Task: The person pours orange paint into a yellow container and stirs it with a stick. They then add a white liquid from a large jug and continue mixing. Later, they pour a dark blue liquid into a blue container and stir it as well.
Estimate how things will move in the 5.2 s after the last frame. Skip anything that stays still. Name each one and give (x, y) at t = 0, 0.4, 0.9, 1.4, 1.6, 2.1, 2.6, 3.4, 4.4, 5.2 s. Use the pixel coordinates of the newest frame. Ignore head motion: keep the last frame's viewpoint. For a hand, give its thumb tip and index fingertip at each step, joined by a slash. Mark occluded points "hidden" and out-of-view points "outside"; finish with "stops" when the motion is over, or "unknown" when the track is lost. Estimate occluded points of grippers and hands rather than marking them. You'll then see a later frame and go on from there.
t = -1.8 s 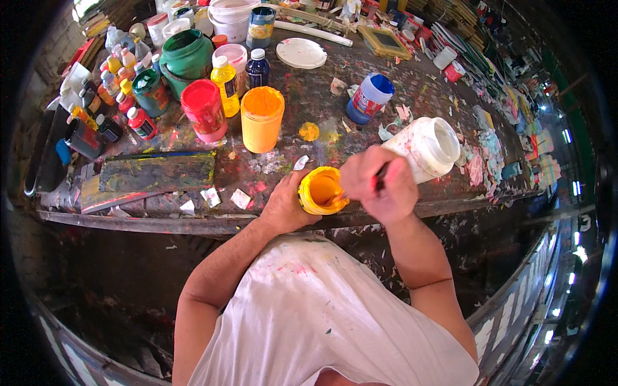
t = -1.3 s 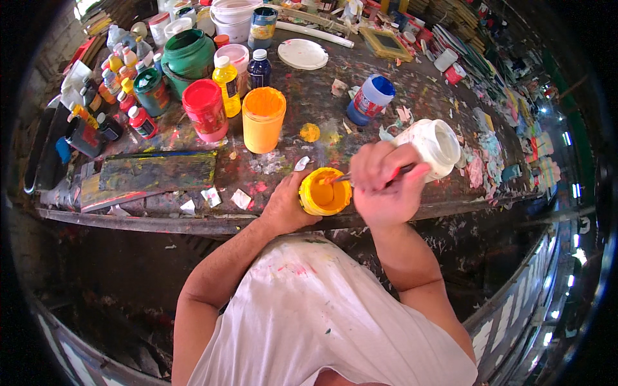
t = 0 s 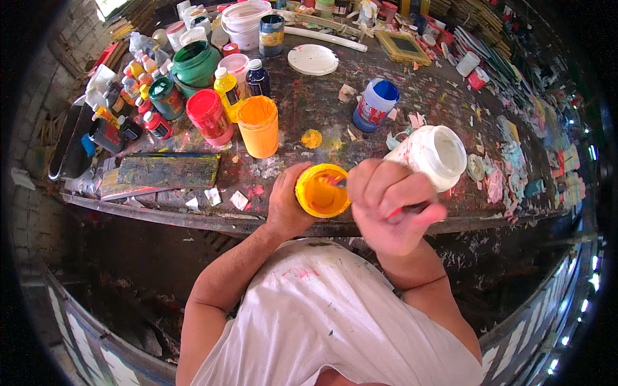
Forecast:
yellow paint jar: (322, 191) (332, 190) (324, 197) (288, 190) (280, 188) (273, 188) (270, 183) (247, 170) (225, 159) (228, 142)
long red-handled stirring stick: (345, 183) (354, 205) (352, 199) (338, 174) (350, 167) (274, 185) (305, 189) (352, 173) (310, 193) (254, 137)
left hand: (326, 205)/(307, 165) (334, 206)/(313, 169) (326, 211)/(309, 173) (297, 204)/(281, 167) (293, 205)/(275, 166) (290, 208)/(268, 167) (288, 203)/(263, 165) (273, 188)/(245, 157) (254, 175)/(223, 152) (253, 165)/(226, 141)
right hand: (436, 225)/(376, 221) (459, 213)/(399, 227) (451, 210)/(390, 220) (440, 138)/(405, 141) (492, 130)/(453, 128) (394, 164)/(353, 154) (344, 205)/(343, 197) (420, 211)/(414, 201) (361, 232)/(356, 214) (290, 183)/(285, 169)

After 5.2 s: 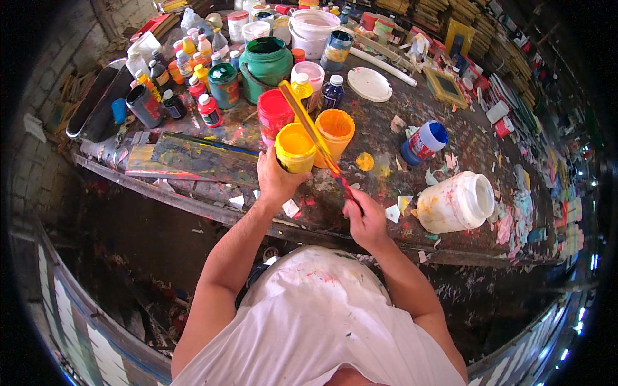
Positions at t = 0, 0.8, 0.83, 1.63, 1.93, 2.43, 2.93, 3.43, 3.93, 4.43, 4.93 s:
long red-handled stirring stick: (323, 150) (353, 186) (356, 185) (294, 120) (307, 141) (347, 191) (340, 182) (167, 175) (110, 160) (84, 114) (106, 88)
left hand: (307, 175)/(283, 145) (305, 172)/(280, 140) (305, 171)/(279, 140) (303, 169)/(277, 145) (293, 170)/(272, 143) (282, 168)/(263, 142) (238, 190)/(223, 176) (139, 257)/(138, 259) (108, 238)/(104, 236) (72, 192)/(66, 185) (96, 108)/(95, 96)
right hand: (349, 201)/(347, 187) (387, 230)/(384, 214) (390, 230)/(388, 214) (323, 172)/(326, 165) (331, 194)/(336, 193) (375, 239)/(377, 228) (361, 238)/(357, 225) (213, 224)/(205, 214) (133, 194)/(131, 181) (96, 131)/(95, 112) (108, 100)/(114, 85)

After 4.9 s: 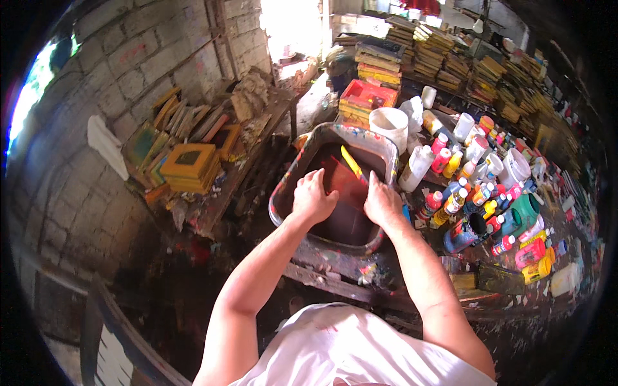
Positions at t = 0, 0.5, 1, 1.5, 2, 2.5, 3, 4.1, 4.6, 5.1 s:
long red-handled stirring stick: (356, 170) (352, 181) (357, 189) (358, 194) (359, 202) (372, 183) (353, 184) (347, 187) (362, 211) (392, 221)
left hand: (334, 194)/(320, 170) (336, 181)/(329, 183) (348, 169)/(354, 177) (351, 179)/(347, 176) (349, 180)/(351, 182) (348, 195)/(347, 169) (341, 177)/(331, 186) (345, 171)/(347, 176) (349, 171)/(339, 164) (330, 164)/(325, 162)
right hand: (373, 194)/(377, 172) (359, 207)/(362, 201) (352, 209)/(354, 210) (346, 198)/(347, 195) (372, 222)/(368, 214) (390, 210)/(390, 201) (362, 213)/(363, 208) (346, 214)/(347, 208) (386, 248)/(381, 231) (410, 276)/(409, 254)

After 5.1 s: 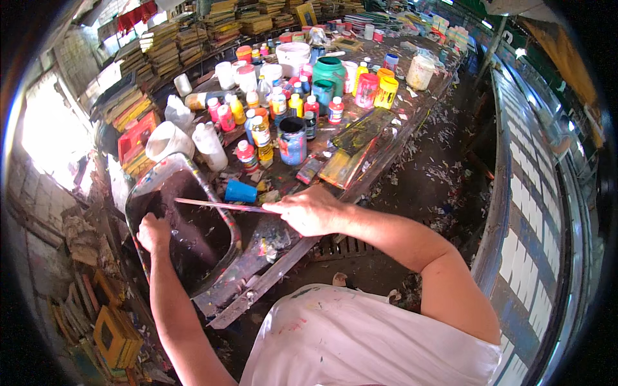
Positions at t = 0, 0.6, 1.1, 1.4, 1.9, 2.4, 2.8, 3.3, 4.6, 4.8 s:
long red-handled stirring stick: (227, 206) (334, 152) (446, 157) (473, 159) (493, 174) (486, 157) (477, 139) (447, 103) (388, 81) (391, 81)
white plastic bottle: (210, 147) (210, 147) (210, 147) (210, 147) (210, 148) (211, 100) (332, 62) (410, 80) stops
left hand: (160, 221)/(157, 224) (166, 258)/(162, 254) (172, 250)/(158, 232) (174, 168)/(151, 162) (213, 144)/(176, 138) (200, 89)/(159, 92) (315, 50)/(283, 32) (406, 86)/(385, 60) (397, 74)/(390, 55) (364, 70)/(356, 56)
right hand: (287, 218)/(267, 207) (380, 190)/(374, 174) (448, 195)/(452, 184) (470, 197)/(476, 188) (497, 207)/(501, 194) (489, 190)/(492, 180) (481, 168)/(483, 163) (460, 126)/(460, 121) (408, 102)/(400, 89) (412, 100)/(406, 88)

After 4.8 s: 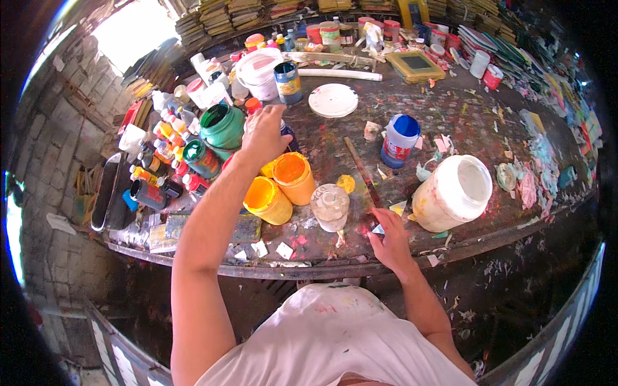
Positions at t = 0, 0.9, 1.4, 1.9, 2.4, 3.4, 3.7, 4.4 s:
dark blue pigment bottle: (289, 138) (318, 88) (272, 230) (272, 244) (307, 242) (295, 248) (293, 248) (276, 235)
small white bottle cap: (277, 119) (259, 46) (232, 209) (232, 236) (232, 220) (222, 223) stops
left hand: (285, 139)/(283, 107) (269, 60)/(272, 34) (233, 235)/(238, 205) (234, 244)/(232, 225) (226, 211)/(235, 217) (286, 271)/(269, 235) (292, 265)/(276, 235) (281, 251)/(264, 221)
right hand: (372, 234)/(375, 208) (396, 234)/(408, 208) (273, 270)/(280, 208) (277, 261)/(278, 222) (292, 257)/(304, 229) (295, 254)/(293, 229) (303, 254)/(296, 227) (320, 221)/(359, 179)

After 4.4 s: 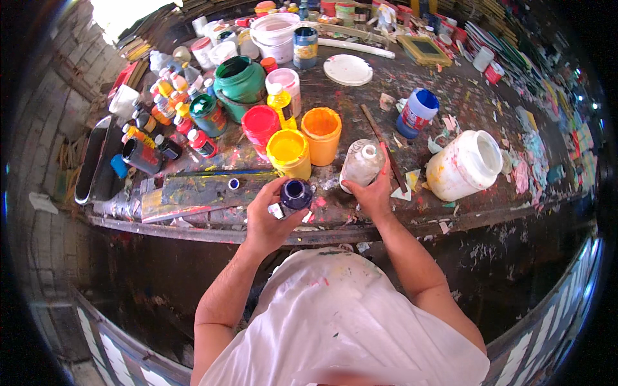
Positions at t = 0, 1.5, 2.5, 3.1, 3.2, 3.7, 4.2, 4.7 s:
white plastic bottle: (362, 166) (378, 165) (386, 162) (390, 162) (390, 162) (386, 170) (397, 155) (373, 96)
dark blue pigment bottle: (295, 195) (324, 196) hidden (326, 196) (327, 196) (329, 196) (241, 199) (174, 206)
left hand: (304, 211)/(288, 178) (330, 215)/(321, 175) unknown
right hand: (342, 182)/(382, 143) (382, 176)/(369, 145) (390, 171)/(367, 149) (392, 169)/(368, 149) (392, 169)/(369, 149) (390, 179)/(373, 149) (382, 163)/(401, 127) (363, 97)/(380, 79)

